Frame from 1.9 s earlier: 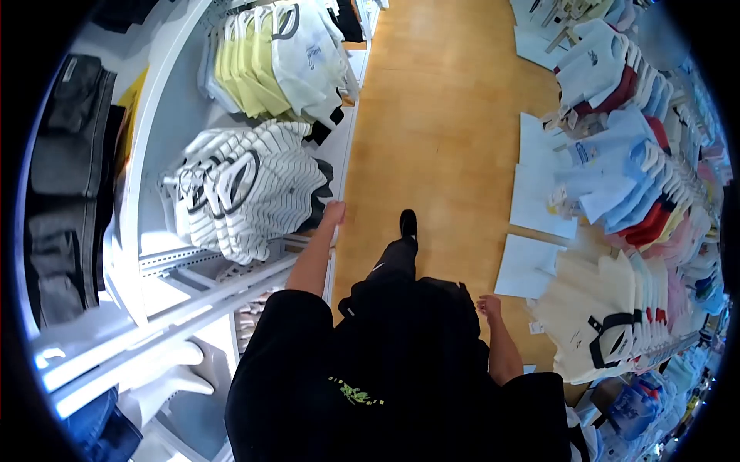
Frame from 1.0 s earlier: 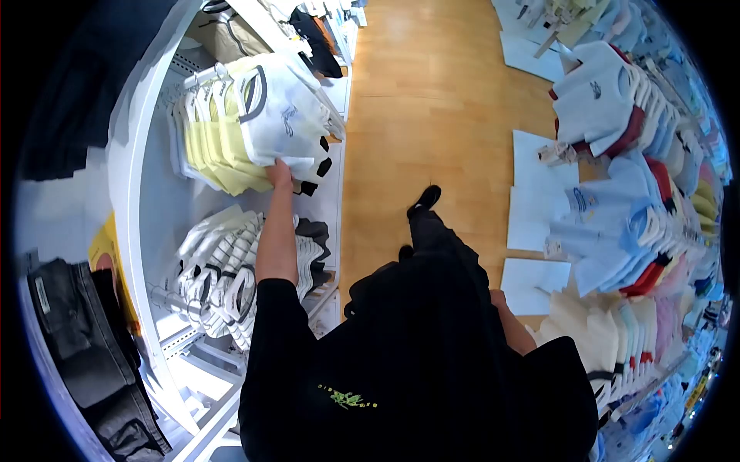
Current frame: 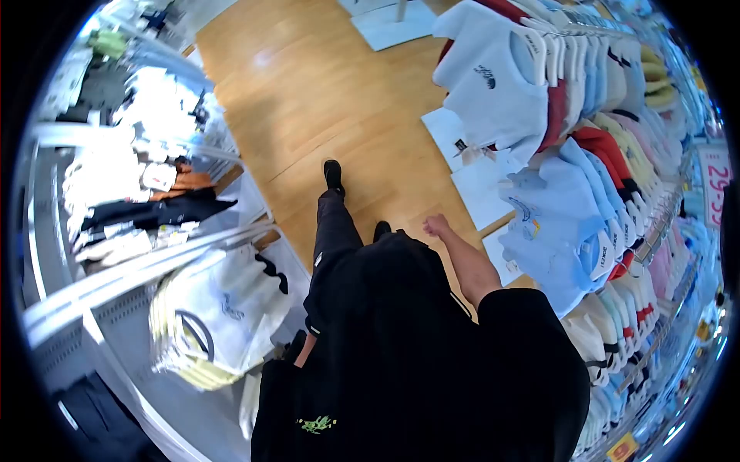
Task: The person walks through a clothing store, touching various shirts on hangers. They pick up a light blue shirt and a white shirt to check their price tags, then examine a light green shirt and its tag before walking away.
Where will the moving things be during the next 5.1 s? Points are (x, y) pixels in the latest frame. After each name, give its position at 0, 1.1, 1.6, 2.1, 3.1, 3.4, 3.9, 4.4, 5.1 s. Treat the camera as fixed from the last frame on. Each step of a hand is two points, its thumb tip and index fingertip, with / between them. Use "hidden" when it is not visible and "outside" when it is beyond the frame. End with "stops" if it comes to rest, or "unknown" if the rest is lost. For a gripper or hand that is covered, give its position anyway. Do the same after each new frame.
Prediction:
pale blue T-shirt with black logo and tags: (491, 83) (488, 92) (495, 105) (509, 115) (493, 105) stops
left hand: (311, 309)/(313, 318) (390, 122)/(386, 121) (449, 133)/(453, 136) (466, 135)/(478, 148) (439, 154)/(438, 170) (444, 152)/(452, 175) (439, 145)/(447, 167) (436, 142)/(444, 167) (433, 140)/(441, 166)
right hand: (426, 217)/(423, 222) (478, 137)/(481, 139) (484, 143)/(482, 136) (470, 188)/(465, 187) (441, 187)/(439, 184) (432, 188)/(429, 186) (433, 190)/(427, 187) stops

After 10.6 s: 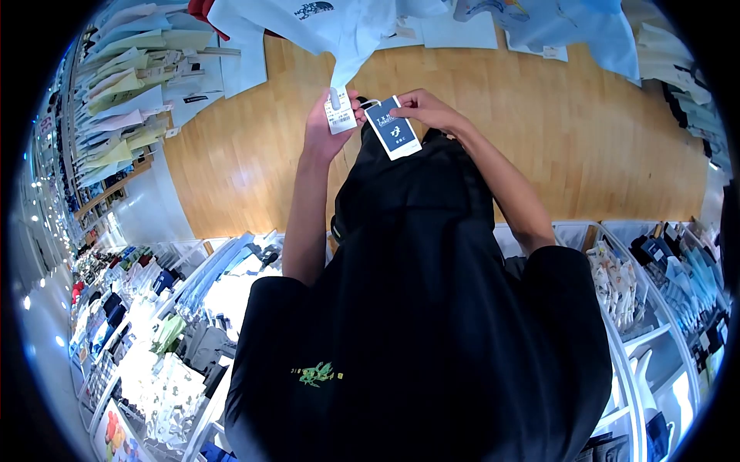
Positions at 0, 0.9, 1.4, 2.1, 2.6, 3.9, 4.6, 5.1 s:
pale blue T-shirt with black logo and tags: (321, 20) (330, 19) (331, 19) (332, 15) (334, 14) (331, 18) (320, 1) outside
left hand: (326, 91)/(355, 94) (373, 91)/(402, 89) (380, 89)/(406, 87) (377, 88)/(408, 87) (380, 88)/(407, 88) (377, 89)/(406, 84) (388, 103)/(395, 103) (384, 113)/(393, 114)
right hand: (391, 113)/(391, 117) (406, 86)/(400, 95) (428, 103)/(427, 115) (411, 112)/(412, 124) (429, 87)/(429, 104) (410, 121)/(410, 126) (427, 115)/(425, 118) (451, 39)/(460, 29)

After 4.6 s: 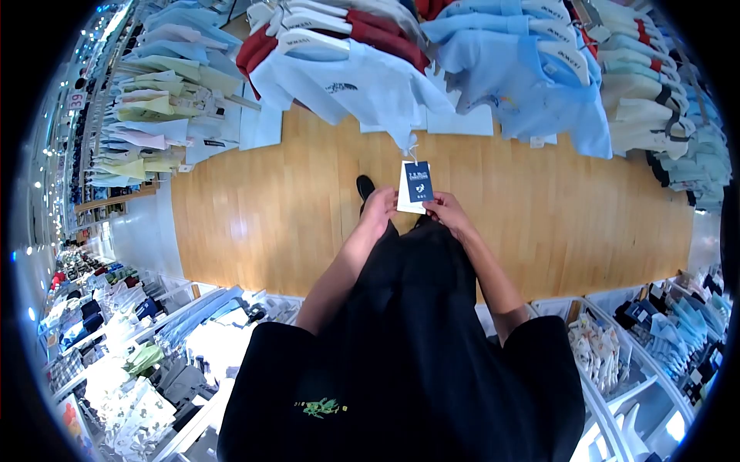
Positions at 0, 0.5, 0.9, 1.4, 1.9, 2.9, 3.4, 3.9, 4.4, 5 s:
pale blue T-shirt with black logo and tags: (347, 87) (351, 79) (344, 81) (339, 85) (337, 79) (328, 87) stops
blue T-shirt with colorful print: (526, 90) (526, 90) (526, 90) (526, 90) (526, 90) (526, 90) (526, 90) (526, 92) (546, 100) (546, 100)
left hand: (391, 189)/(397, 189) (386, 197)/(394, 199) (392, 196)/(400, 200) (290, 134)/(291, 133) (263, 90)/(266, 93) (328, 127)/(326, 132) (467, 103)/(451, 90) (481, 80)/(472, 84) (468, 151)/(460, 154) (594, 138)/(589, 130)
right hand: (423, 203)/(421, 205) (451, 135)/(459, 125) (433, 80)/(434, 84) (432, 89)/(437, 94) (424, 75)/(430, 86) (408, 63)/(412, 59) (510, 200)/(511, 195) (461, 320)/(455, 322) (616, 187)/(628, 183) (630, 173)/(626, 176)

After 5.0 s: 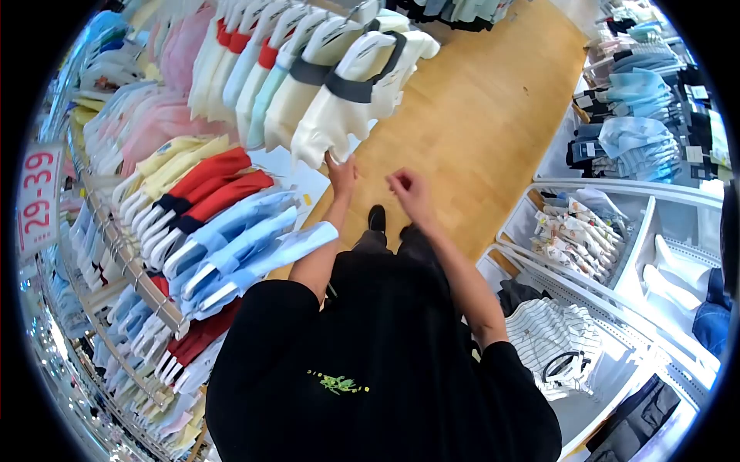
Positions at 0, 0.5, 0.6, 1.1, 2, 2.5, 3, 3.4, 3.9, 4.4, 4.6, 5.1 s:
cream T-shirt with black collar: (358, 98) (379, 87) (380, 82) (500, 24) hidden hidden hidden hidden hidden hidden hidden hidden
left hand: (348, 159)/(340, 155) (324, 149)/(322, 154) (319, 158)/(316, 161) (387, 161)/(384, 169) (470, 32)/(458, 32) outside (502, 27)/(500, 30) (537, 44)/(534, 46) (558, 2)/(557, 4) outside/(565, 2) outside (586, 3)/(586, 6)
right hand: (388, 176)/(391, 180) (419, 57)/(420, 47) (418, 54)/(419, 47) (432, 57)/(432, 55) (556, 109)/(553, 109) (555, 135)/(554, 139) (616, 95)/(614, 103) (628, 98)/(625, 104) (606, 71)/(604, 74) (617, 51)/(616, 56) (623, 54)/(623, 61) (623, 58)/(622, 62)

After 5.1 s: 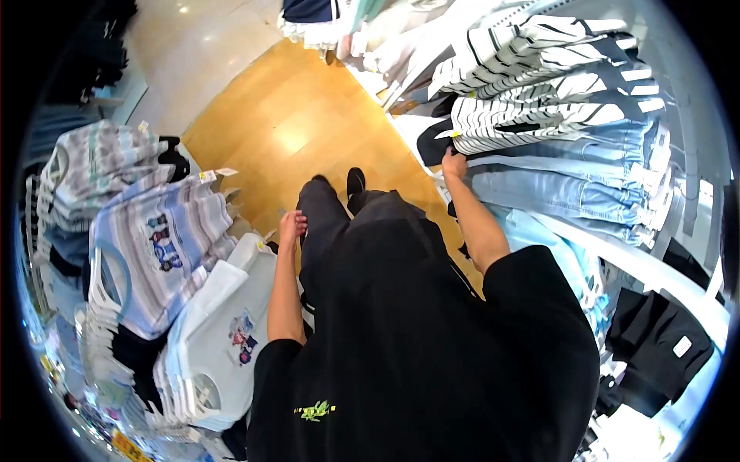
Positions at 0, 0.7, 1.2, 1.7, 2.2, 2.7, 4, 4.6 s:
white black-striped shirt with tag: (526, 127) (519, 116) (514, 105) (530, 100) (522, 100) (518, 105) (513, 103) (508, 106)
left hand: (294, 212)/(301, 212) (382, 114)/(387, 121) (437, 151)/(434, 149) (443, 146)/(441, 144) (434, 144)/(436, 145) (427, 148)/(429, 149) stops
right hand: (446, 150)/(451, 157) (448, 146)/(444, 152) (439, 162)/(436, 164) (458, 158)/(456, 160) (461, 155)/(457, 154) (458, 159)/(452, 157) (454, 161)/(461, 157) (451, 162)/(455, 159)

